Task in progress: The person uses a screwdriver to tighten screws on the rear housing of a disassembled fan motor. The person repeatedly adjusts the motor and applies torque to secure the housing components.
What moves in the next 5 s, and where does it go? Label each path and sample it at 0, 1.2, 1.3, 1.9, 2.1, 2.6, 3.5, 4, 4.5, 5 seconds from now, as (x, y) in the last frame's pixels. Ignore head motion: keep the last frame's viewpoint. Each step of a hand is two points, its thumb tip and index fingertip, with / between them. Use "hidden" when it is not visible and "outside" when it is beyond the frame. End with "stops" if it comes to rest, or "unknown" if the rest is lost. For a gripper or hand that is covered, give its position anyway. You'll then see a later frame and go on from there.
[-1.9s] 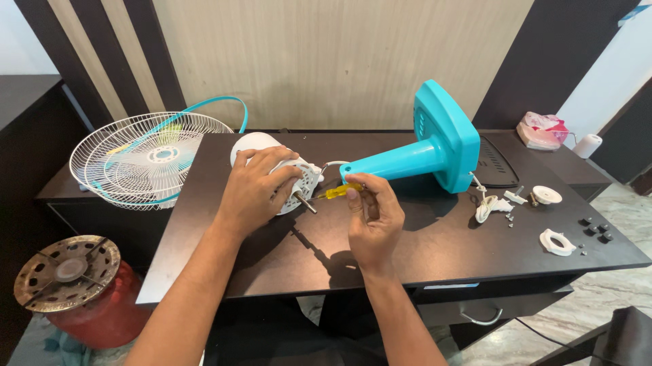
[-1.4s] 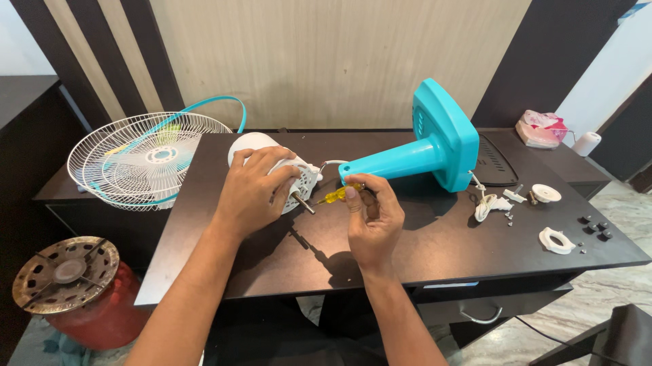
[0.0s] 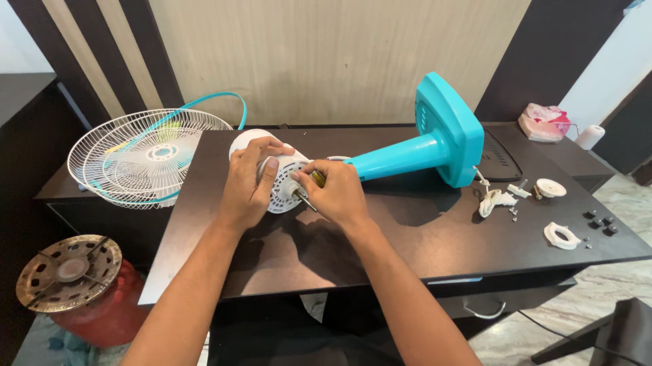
right hand: (293, 175)/(302, 171) (293, 176)/(295, 183) stops

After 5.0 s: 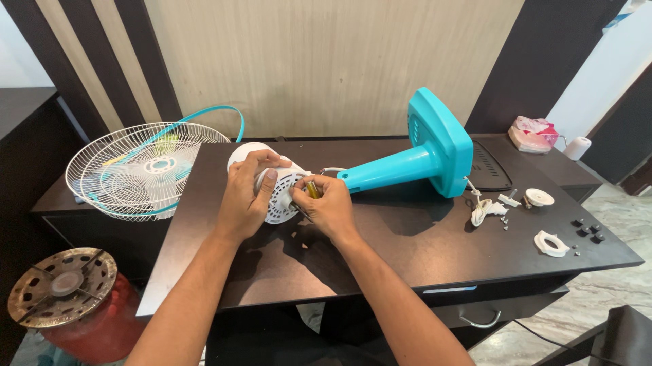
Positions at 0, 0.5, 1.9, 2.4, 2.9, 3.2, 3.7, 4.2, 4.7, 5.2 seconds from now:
yellow-handled screwdriver: (312, 189) (309, 191) (311, 191) (310, 192) (317, 194) (346, 192) (498, 224) (537, 242) (539, 241) (491, 205)
right hand: (290, 189)/(293, 193) (292, 189)/(294, 192) (292, 188)/(295, 188) (293, 190)/(292, 180) (299, 181)/(299, 177) (328, 171)/(325, 174) (469, 207)/(462, 202) (510, 236)/(516, 233) (516, 233)/(521, 225) (464, 214)/(480, 195)

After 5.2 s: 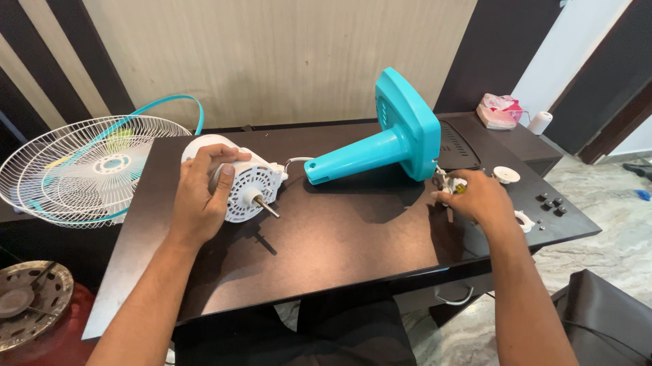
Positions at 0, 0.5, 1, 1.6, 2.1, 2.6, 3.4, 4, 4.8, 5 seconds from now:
yellow-handled screwdriver: (459, 187) (456, 153) (453, 147) (315, 183) (305, 203) (283, 210) (270, 214) (260, 211) (261, 218) (264, 218)
bundled white power cord: (450, 183) (444, 152) (442, 159) (441, 168) stops
left hand: (234, 166)/(234, 155) (233, 165)/(235, 154) (234, 167)/(234, 156) (238, 170)/(240, 165) (244, 180)/(241, 168) (232, 178)/(235, 162) (234, 174)/(231, 156) stops
right hand: (434, 197)/(449, 178) (441, 151)/(448, 145) (429, 147)/(439, 141) (329, 174)/(310, 174) (296, 199)/(294, 191) (275, 212)/(272, 197) (261, 219)/(263, 202) (256, 225)/(255, 209) (253, 225)/(255, 207) (255, 224)/(256, 204)

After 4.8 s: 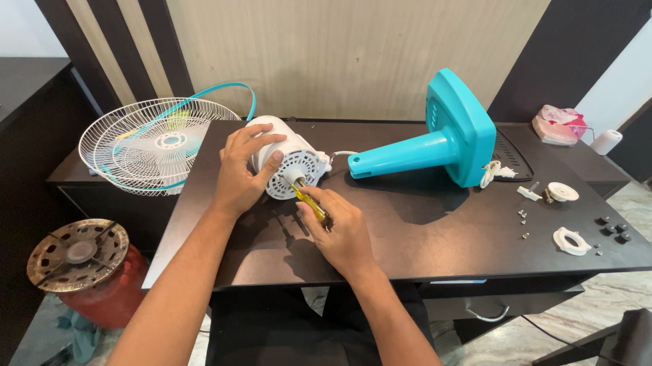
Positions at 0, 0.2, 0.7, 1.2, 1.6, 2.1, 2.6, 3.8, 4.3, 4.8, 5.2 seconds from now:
yellow-handled screwdriver: (307, 199) (309, 200) (300, 187) (309, 193) (306, 197) (304, 192) (300, 194) (302, 196) (310, 194) stops
right hand: (298, 205)/(302, 188) (300, 205)/(303, 185) (306, 203)/(299, 188) (310, 199)/(307, 190) (301, 203)/(313, 195) (302, 206)/(307, 193) (298, 213)/(299, 202) (299, 212)/(302, 194) (309, 205)/(317, 188) stops

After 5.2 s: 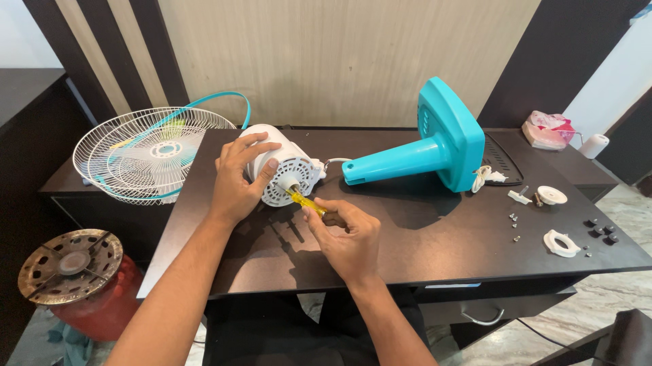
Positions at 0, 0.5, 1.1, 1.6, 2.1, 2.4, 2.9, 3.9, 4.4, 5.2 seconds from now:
right hand: (308, 211)/(315, 200) (308, 212)/(314, 200) (303, 214)/(310, 196) (301, 223)/(292, 212) (301, 216)/(302, 193) (302, 218)/(313, 198) (307, 215)/(313, 207) (308, 215)/(313, 201) (309, 212)/(314, 193) (309, 212)/(314, 196)

